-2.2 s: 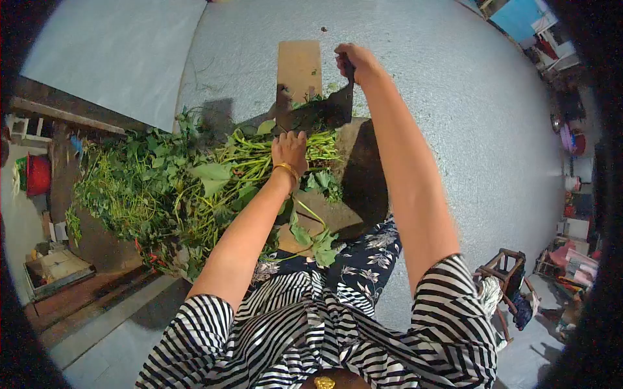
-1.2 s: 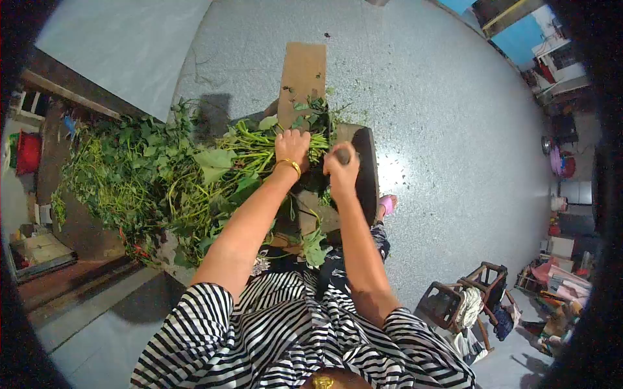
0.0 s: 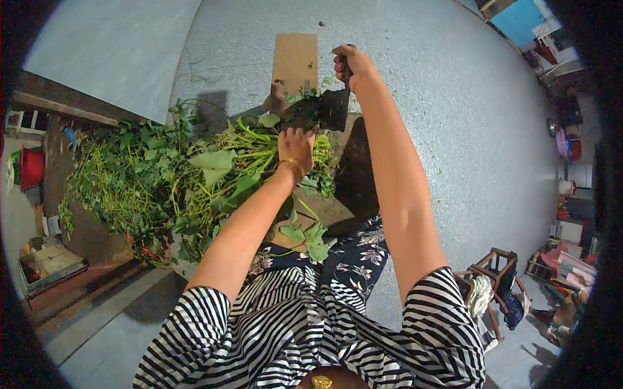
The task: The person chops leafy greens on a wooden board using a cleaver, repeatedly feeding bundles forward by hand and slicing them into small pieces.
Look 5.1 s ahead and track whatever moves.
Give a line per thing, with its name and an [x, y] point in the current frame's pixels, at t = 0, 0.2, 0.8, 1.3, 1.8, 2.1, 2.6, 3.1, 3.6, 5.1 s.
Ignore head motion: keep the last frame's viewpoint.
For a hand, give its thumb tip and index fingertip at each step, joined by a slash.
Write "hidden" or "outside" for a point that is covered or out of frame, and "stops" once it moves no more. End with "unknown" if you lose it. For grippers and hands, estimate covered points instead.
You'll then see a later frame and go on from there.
cleaver with wooden handle: [337, 101] [347, 126] [336, 101] [347, 132] [347, 122] [347, 122] [347, 122] [347, 122] [347, 122] [338, 96]
left hand: [305, 153]/[308, 132] [305, 145]/[304, 130] [308, 141]/[307, 127] [296, 168]/[281, 126] [291, 168]/[289, 123] [292, 168]/[290, 122] [293, 170]/[291, 121] [296, 181]/[295, 121] [293, 167]/[292, 124] [299, 170]/[299, 127]
right hand: [337, 48]/[334, 53] [339, 85]/[341, 86] [335, 50]/[335, 55] [343, 88]/[348, 90] [323, 209]/[328, 205] [313, 222]/[323, 214] [311, 238]/[319, 225] [230, 210]/[229, 206] [347, 63]/[362, 51] [334, 38]/[337, 46]

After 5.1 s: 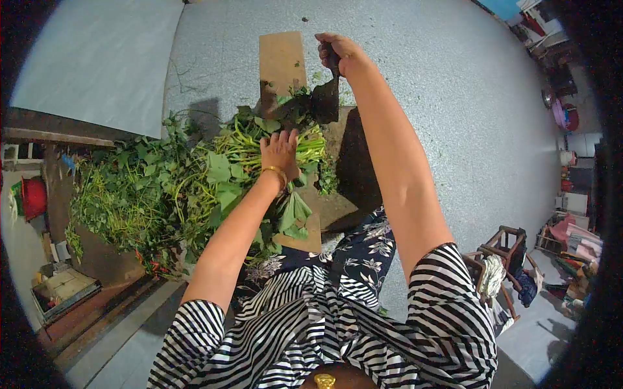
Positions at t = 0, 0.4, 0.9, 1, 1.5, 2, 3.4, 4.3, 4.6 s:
cleaver with wooden handle: [328, 92] [332, 151] [339, 123] [334, 141] [327, 92] [337, 125] [342, 130] [320, 201] [316, 182]
left hand: [297, 171]/[292, 128] [292, 156]/[291, 130] [298, 156]/[295, 127] [298, 154]/[296, 129] [296, 160]/[297, 132] [298, 160]/[300, 137] [307, 173]/[302, 124] [288, 181]/[287, 123] [290, 180]/[285, 122]
right hand: [316, 34]/[321, 42] [321, 122]/[326, 127] [330, 79]/[331, 82] [324, 118]/[327, 120] [314, 35]/[317, 44] [327, 84]/[328, 91] [332, 78]/[337, 77] [321, 206]/[325, 197] [281, 191]/[278, 175]

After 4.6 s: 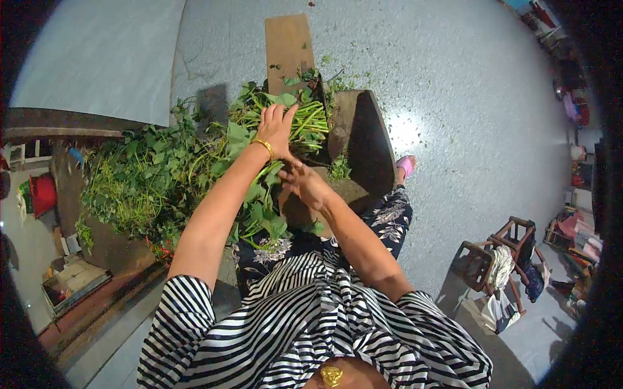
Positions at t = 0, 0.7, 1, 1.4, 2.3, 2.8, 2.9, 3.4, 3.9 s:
cleaver with wooden handle: [325, 165] [346, 86] [345, 120] [345, 86] [335, 75] [345, 121] [347, 89] [335, 137] [334, 139]
bundle of leafy green vines: [261, 141] [264, 150] [263, 139] [268, 150] [270, 143] [268, 143] [270, 150] [270, 138] [271, 137]
left hand: [299, 163]/[293, 105] [300, 160]/[299, 117] [299, 140]/[298, 105] [298, 149]/[301, 115] [305, 136]/[304, 107] [306, 136]/[306, 112] [304, 145]/[306, 118] [316, 130]/[308, 110] [309, 128]/[304, 107]
right hand: [290, 175]/[286, 158] [331, 30]/[334, 40] [337, 80]/[339, 82] [330, 32]/[332, 41] [324, 12]/[324, 23] [338, 74]/[337, 84] [336, 32]/[336, 46] [330, 121]/[331, 121] [302, 104]/[318, 87]

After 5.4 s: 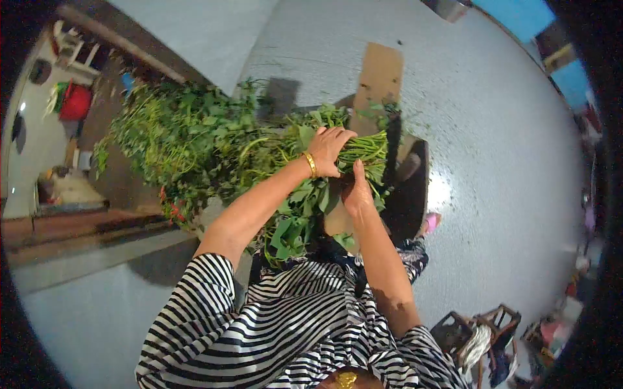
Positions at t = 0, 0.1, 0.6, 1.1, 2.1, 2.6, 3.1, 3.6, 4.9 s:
cleaver with wooden handle: [399, 170] [399, 170] [399, 170] [399, 170] [414, 116] [421, 124] [411, 155] [405, 152] [417, 139]
bundle of leafy green vines: [313, 163] [297, 163] [211, 213] [330, 167] [331, 163] [333, 166] [329, 162] [343, 168] [328, 158]
left hand: [340, 171]/[354, 136] [323, 171]/[332, 129] [214, 232]/[205, 139] [358, 156]/[367, 131] [363, 159]/[373, 131] [369, 172]/[379, 141] [366, 158]/[380, 131] [370, 183]/[382, 132] [370, 167]/[378, 132]
right hand: [358, 158]/[346, 159] [340, 156]/[329, 156] [240, 188]/[201, 185] [386, 139]/[365, 138] [428, 67]/[425, 70] [432, 76]/[429, 80] [431, 148]/[432, 140] [373, 201]/[383, 204] [426, 96]/[427, 105]

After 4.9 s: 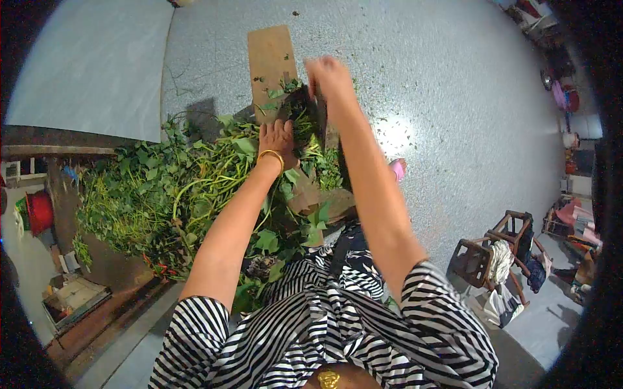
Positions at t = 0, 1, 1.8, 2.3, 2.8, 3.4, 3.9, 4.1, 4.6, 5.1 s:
cleaver with wooden handle: [322, 112] [325, 135] [327, 118] [330, 122] [325, 120] [325, 149] [317, 79] [314, 84] [327, 91] [321, 146]
bundle of leafy green vines: [248, 170] [250, 174] [254, 173] [253, 172] [245, 163] [251, 158] [246, 166] [247, 162] [249, 171] [248, 166]
left hand: [293, 158]/[285, 121] [297, 152]/[293, 128] [302, 153]/[299, 125] [307, 154]/[298, 111] [279, 155]/[280, 106] [280, 157]/[287, 113] [287, 164]/[287, 118] [285, 159]/[286, 115] [290, 163]/[295, 127] [288, 147]/[290, 116]
right hand: [306, 65]/[313, 73] [314, 107]/[316, 113] [312, 71]/[315, 78] [315, 75]/[320, 76] [315, 86]/[319, 87] [359, 131]/[358, 121] [302, 24]/[306, 26] [302, 29]/[304, 29] [310, 40]/[310, 42] [310, 137]/[314, 129]

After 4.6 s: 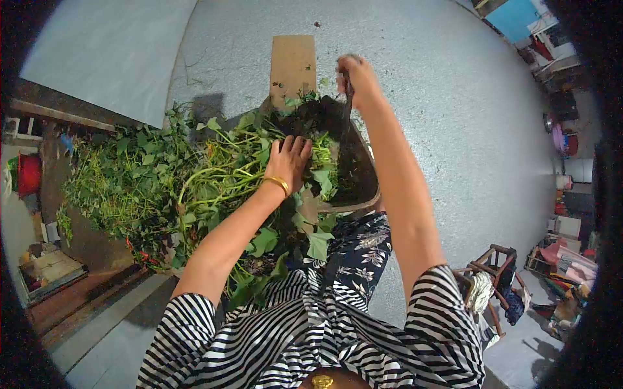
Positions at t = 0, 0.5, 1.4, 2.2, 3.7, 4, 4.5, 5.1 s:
cleaver with wooden handle: [347, 109] [331, 161] [336, 153] [326, 161] [328, 164] [328, 164] [351, 126] [343, 143]
bundle of leafy green vines: [255, 175] [253, 169] [258, 169] [259, 167] [242, 172] [246, 158] [248, 175] [252, 170]
left hand: [296, 173]/[307, 139] [296, 157]/[303, 126] [304, 152]/[308, 130] [307, 138]/[307, 131] [268, 163]/[284, 118] [269, 164]/[290, 122] [285, 180]/[287, 132] [293, 169]/[295, 130]
right hand: [340, 57]/[339, 59] [325, 151]/[329, 144] [329, 135]/[331, 132] [324, 162]/[333, 147] [286, 131]/[292, 127] [285, 130]/[293, 122] [348, 86]/[350, 89] [341, 104]/[341, 109]

